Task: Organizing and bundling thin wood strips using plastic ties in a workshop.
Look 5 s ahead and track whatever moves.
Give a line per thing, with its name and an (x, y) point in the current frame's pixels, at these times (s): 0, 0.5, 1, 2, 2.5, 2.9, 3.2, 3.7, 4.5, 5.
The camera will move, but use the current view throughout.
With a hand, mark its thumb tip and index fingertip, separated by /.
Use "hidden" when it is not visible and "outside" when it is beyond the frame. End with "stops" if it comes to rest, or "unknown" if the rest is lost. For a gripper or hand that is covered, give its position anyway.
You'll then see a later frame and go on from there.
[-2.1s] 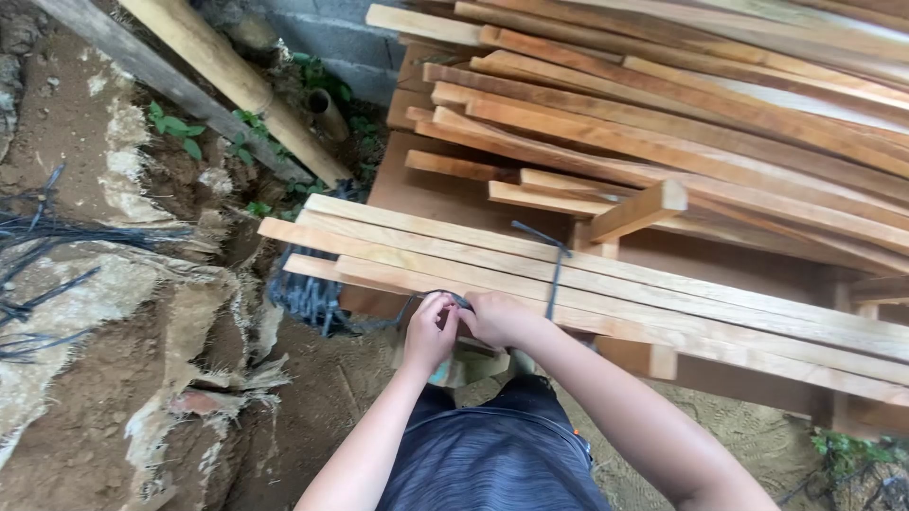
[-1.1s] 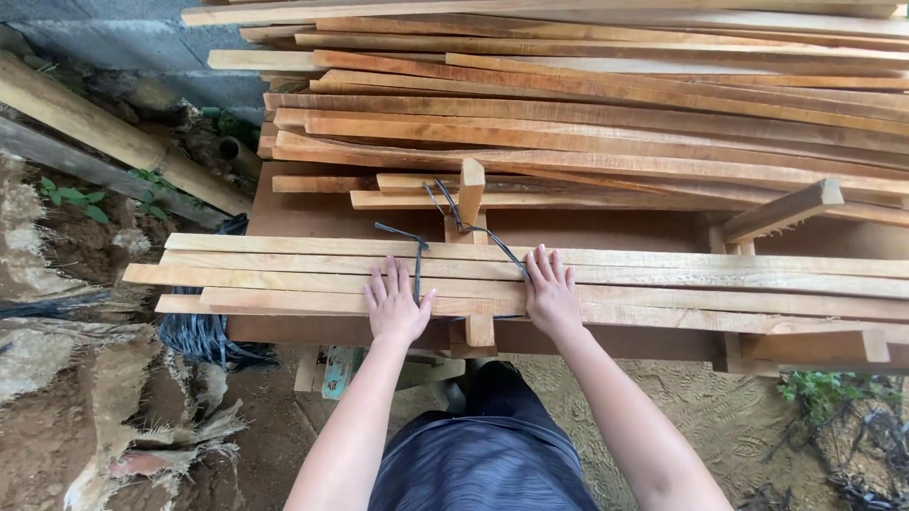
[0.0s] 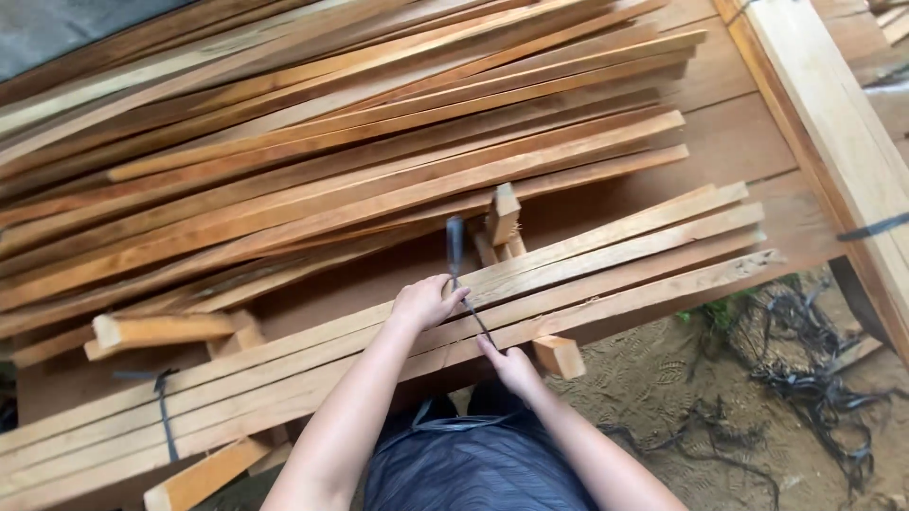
black plastic tie strip: (469, 307) (514, 309) (512, 311) (511, 325) (512, 326) (487, 332) (444, 352) (476, 333) (486, 374) hidden
left hand: (463, 290)/(449, 282) (485, 297)/(470, 278) (479, 300)/(459, 286) (477, 370)/(460, 285) (476, 369)/(464, 285) (478, 339)/(476, 322) (441, 314)/(452, 333) (451, 357)/(457, 349) (412, 299)/(407, 300) (432, 297)/(420, 306)
right hand: (466, 337)/(487, 361) (493, 313)/(484, 341) (490, 314)/(484, 341) (491, 316)/(488, 331) (491, 325)/(485, 353) (492, 352)/(479, 360) (470, 356)/(465, 348) (483, 347)/(475, 344) (479, 374)/(480, 376) (469, 366)/(472, 376)

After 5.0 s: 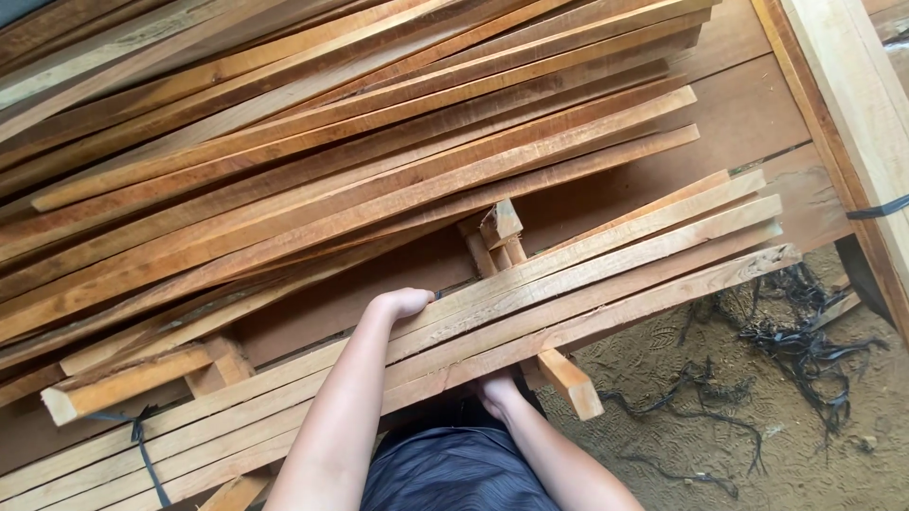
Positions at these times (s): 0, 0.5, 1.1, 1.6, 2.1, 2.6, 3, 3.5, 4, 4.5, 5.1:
black plastic tie strip: hidden hidden (414, 286) (424, 275) (436, 263) (448, 250) (439, 258) (444, 275) (497, 287) (466, 266) (447, 267)
left hand: (436, 304)/(423, 310) (442, 301)/(428, 313) (435, 307)/(434, 315) (436, 311)/(436, 320) (434, 312)/(433, 321) (447, 267)/(443, 267) (444, 267)/(400, 236) (436, 244)/(442, 237) (438, 254)/(443, 253) (434, 297)/(437, 270) (433, 274)/(445, 283)
right hand: (479, 364)/(482, 373) (516, 368)/(517, 379) (544, 388)/(542, 399) (537, 388)/(534, 399) (468, 379)/(464, 392) (469, 384)/(462, 397) (493, 386)/(493, 378) (484, 391)/(473, 379) (480, 298)/(469, 312) (456, 273)/(443, 282) (449, 276)/(441, 265)

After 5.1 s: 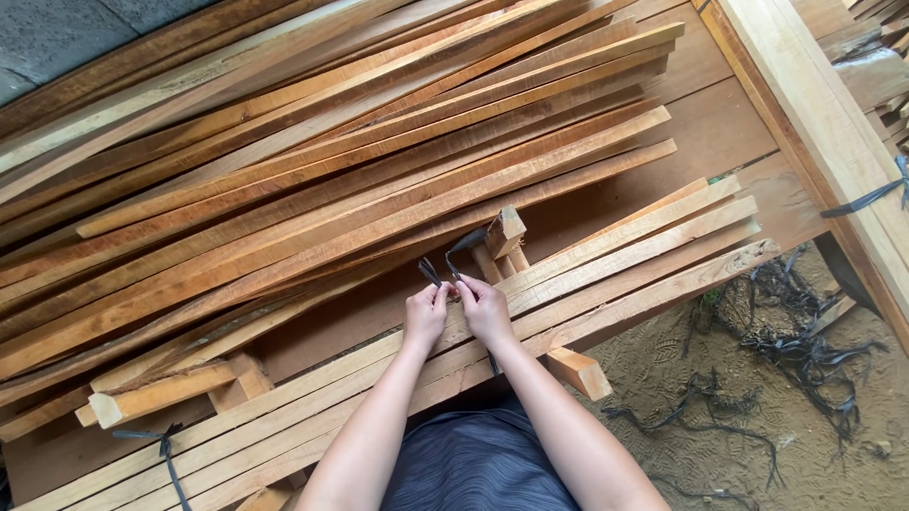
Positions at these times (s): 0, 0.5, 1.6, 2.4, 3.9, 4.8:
black plastic tie strip: (457, 278) (472, 272) (468, 299) (463, 283) (456, 294) (460, 285)
left hand: (445, 285)/(457, 294) (457, 281)/(463, 292) (469, 302)/(475, 294) (462, 277)/(468, 281) (454, 286)/(456, 289) (460, 273)/(467, 286)
right hand: (460, 286)/(452, 276) (473, 279)/(459, 282) (471, 306)/(464, 304) (460, 289)/(459, 297) (469, 303)/(462, 299) (461, 288)/(456, 291)

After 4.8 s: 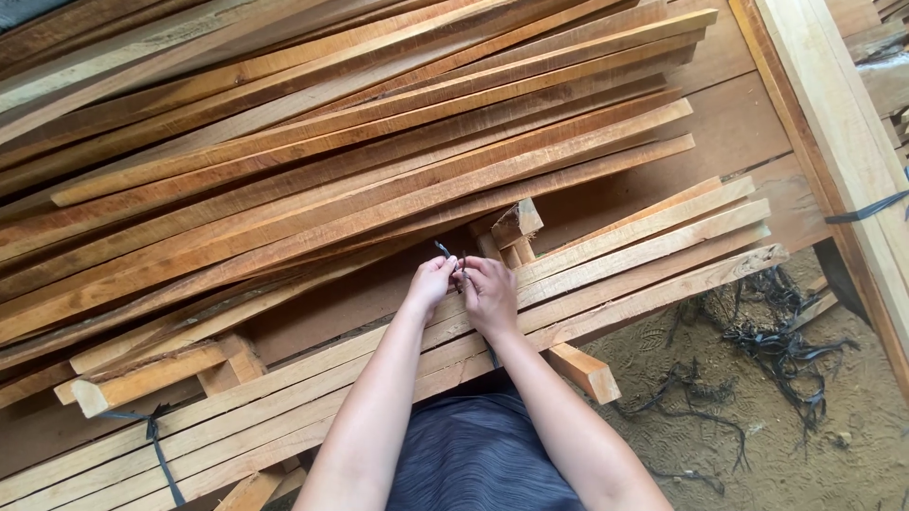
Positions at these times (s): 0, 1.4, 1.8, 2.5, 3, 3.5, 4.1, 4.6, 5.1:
black plastic tie strip: (459, 271) (456, 279) (455, 278) (465, 265) (466, 276) (455, 297) stops
left hand: (458, 257)/(465, 271) (440, 289)/(438, 312) (448, 284)/(446, 304) (453, 261)/(464, 272) (449, 259)/(458, 269) (436, 260)/(450, 269) (449, 279)/(445, 298) (453, 278)/(453, 290) (451, 267)/(460, 278)
right hand: (461, 275)/(455, 278) (457, 270)/(466, 283) (457, 271)/(467, 286) (466, 260)/(472, 278) (468, 272)/(466, 296) (454, 303)/(464, 323) stops

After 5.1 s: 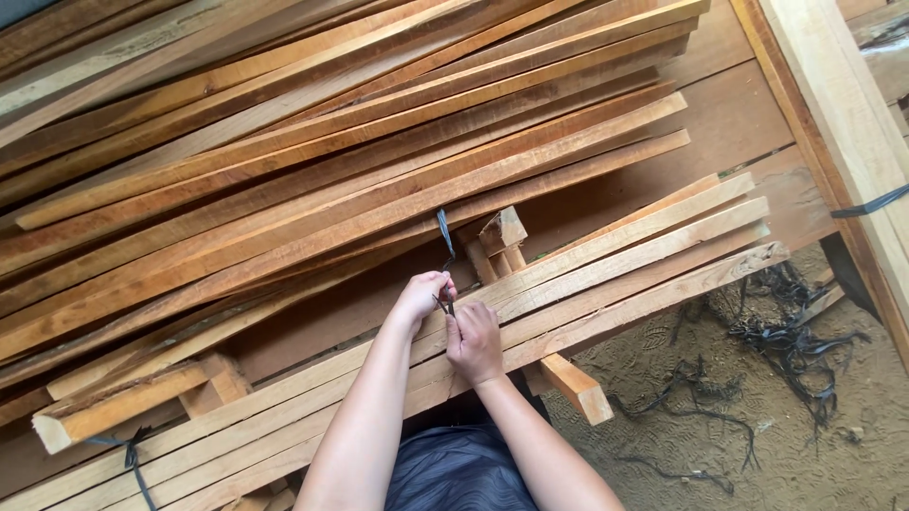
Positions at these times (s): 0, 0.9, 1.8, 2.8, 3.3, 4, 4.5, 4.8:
left hand: (445, 274)/(454, 286) (434, 264)/(443, 278) (432, 268)/(442, 280) (440, 272)/(447, 283) (452, 293)/(452, 284) (456, 291)/(454, 288) stops
right hand: (445, 313)/(454, 331) (439, 314)/(442, 319) (454, 283)/(464, 272) (449, 292)/(445, 300) (452, 283)/(461, 283) (462, 294)/(463, 295) (459, 296)/(464, 303) (450, 305)/(464, 305)

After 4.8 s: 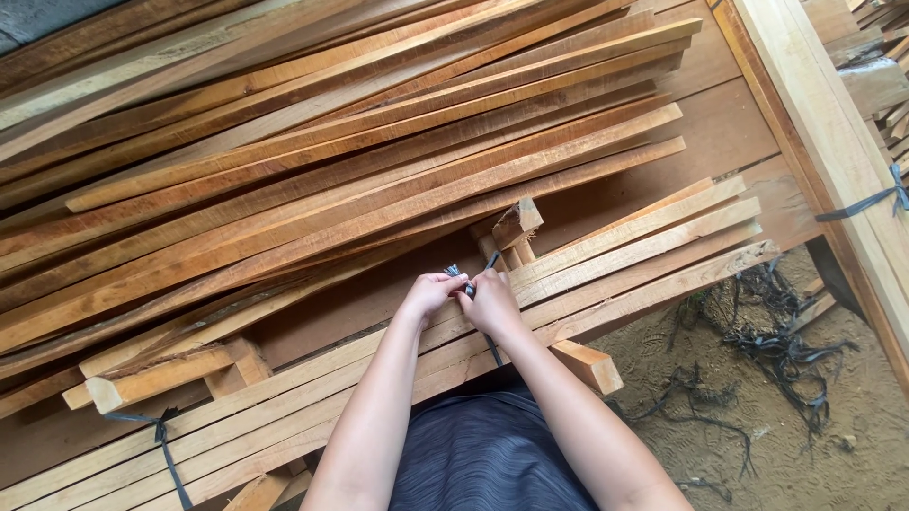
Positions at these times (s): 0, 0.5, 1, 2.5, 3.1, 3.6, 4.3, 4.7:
left hand: (466, 279)/(465, 284) (467, 274)/(469, 284) (459, 264)/(463, 276) (461, 268)/(464, 276) (460, 268)/(465, 275) (461, 261)/(461, 271) (458, 296)/(466, 296) (436, 311)/(427, 292)
right hand: (459, 297)/(472, 298) (468, 292)/(474, 295) (468, 312)/(479, 322) (468, 301)/(461, 309) (473, 298)/(461, 312) (461, 286)/(467, 268) (456, 258)/(462, 277) (443, 292)/(451, 258)

